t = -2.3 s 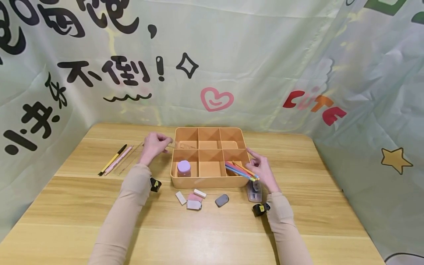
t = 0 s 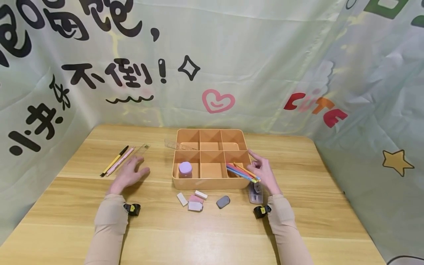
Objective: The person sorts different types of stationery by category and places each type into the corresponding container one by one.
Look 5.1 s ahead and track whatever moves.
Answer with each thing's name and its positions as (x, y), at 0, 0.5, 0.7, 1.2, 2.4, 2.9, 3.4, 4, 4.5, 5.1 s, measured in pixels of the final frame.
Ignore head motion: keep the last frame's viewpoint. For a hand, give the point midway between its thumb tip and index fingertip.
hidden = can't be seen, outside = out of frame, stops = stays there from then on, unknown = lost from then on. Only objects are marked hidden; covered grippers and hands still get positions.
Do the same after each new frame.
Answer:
long clear ruler with dark mark: (134, 159) (137, 159) (140, 162) (141, 162) (141, 164) (142, 164) (146, 162) stops
left hand: (148, 164) (146, 164) (142, 164) (129, 169) (130, 175) (131, 174) (135, 175) (137, 175) (136, 170) (136, 170)

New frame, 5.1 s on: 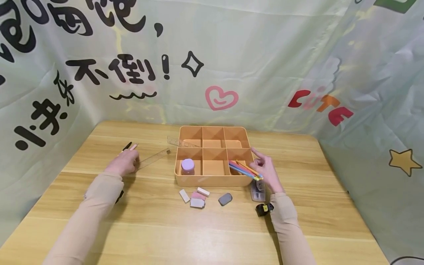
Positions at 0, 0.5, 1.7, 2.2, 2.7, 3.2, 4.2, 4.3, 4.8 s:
left hand: (139, 166) (139, 167) (145, 167) (147, 165) (149, 164) (149, 169) (151, 169) (151, 170) (148, 170)

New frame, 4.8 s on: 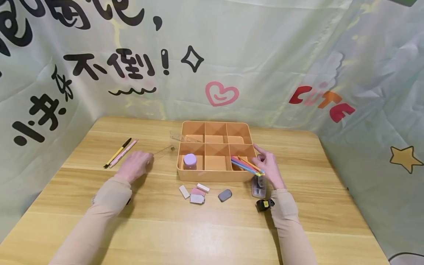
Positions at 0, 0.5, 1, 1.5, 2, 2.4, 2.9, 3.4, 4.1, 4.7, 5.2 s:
long clear ruler with dark mark: (156, 155) (157, 162) (158, 177) (161, 182) (162, 182) (163, 184) (165, 184) (166, 185) stops
left hand: (148, 166) (147, 168) (151, 176) (157, 182) (161, 182) (164, 183) (166, 185) (166, 186) (155, 182) stops
right hand: (257, 152) (257, 153) (257, 152) (264, 151) (258, 183) (197, 199) (183, 196) (185, 194) (195, 195) stops

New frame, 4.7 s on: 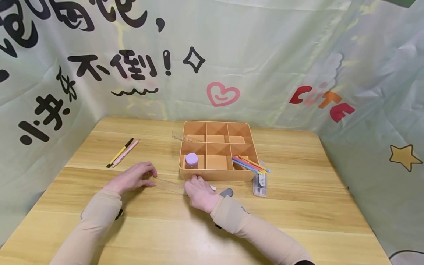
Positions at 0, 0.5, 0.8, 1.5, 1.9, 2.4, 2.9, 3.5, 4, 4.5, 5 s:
long clear ruler with dark mark: (169, 185) (169, 185) (170, 185) (173, 186) (175, 184) (176, 185) (176, 183) (176, 182) (177, 182) (182, 183) (184, 185)
left hand: (158, 182) (158, 182) (156, 181) (167, 181) (172, 178) (167, 181) (169, 176) (169, 170) (168, 170) (174, 180) (173, 182)
right hand: (196, 197) (196, 197) (196, 195) (195, 195) (197, 196) (195, 195) (199, 194) (199, 193) (199, 192) (202, 191) (206, 192)

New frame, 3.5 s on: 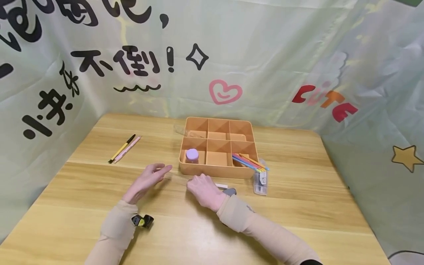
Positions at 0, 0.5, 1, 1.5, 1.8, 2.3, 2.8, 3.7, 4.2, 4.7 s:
long clear ruler with dark mark: (177, 179) (179, 179) (183, 180) (186, 182) (185, 182) (184, 182) (185, 182) stops
left hand: (170, 167) (169, 167) (175, 176) (174, 179) stops
right hand: (200, 190) (200, 189) (203, 188) (207, 189) (207, 190) (207, 190) (208, 190) (209, 190) stops

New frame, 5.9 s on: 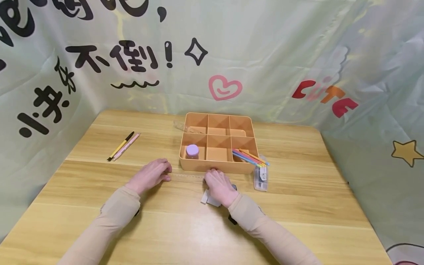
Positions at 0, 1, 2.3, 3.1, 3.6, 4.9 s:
long clear ruler with dark mark: (188, 178) (187, 177) (186, 178) (186, 178) (187, 177) (176, 149)
left hand: (173, 177) (171, 178) (168, 178) (169, 177) (169, 177) (157, 142)
right hand: (213, 185) (213, 183) (213, 182) (213, 182) (213, 181) (217, 159)

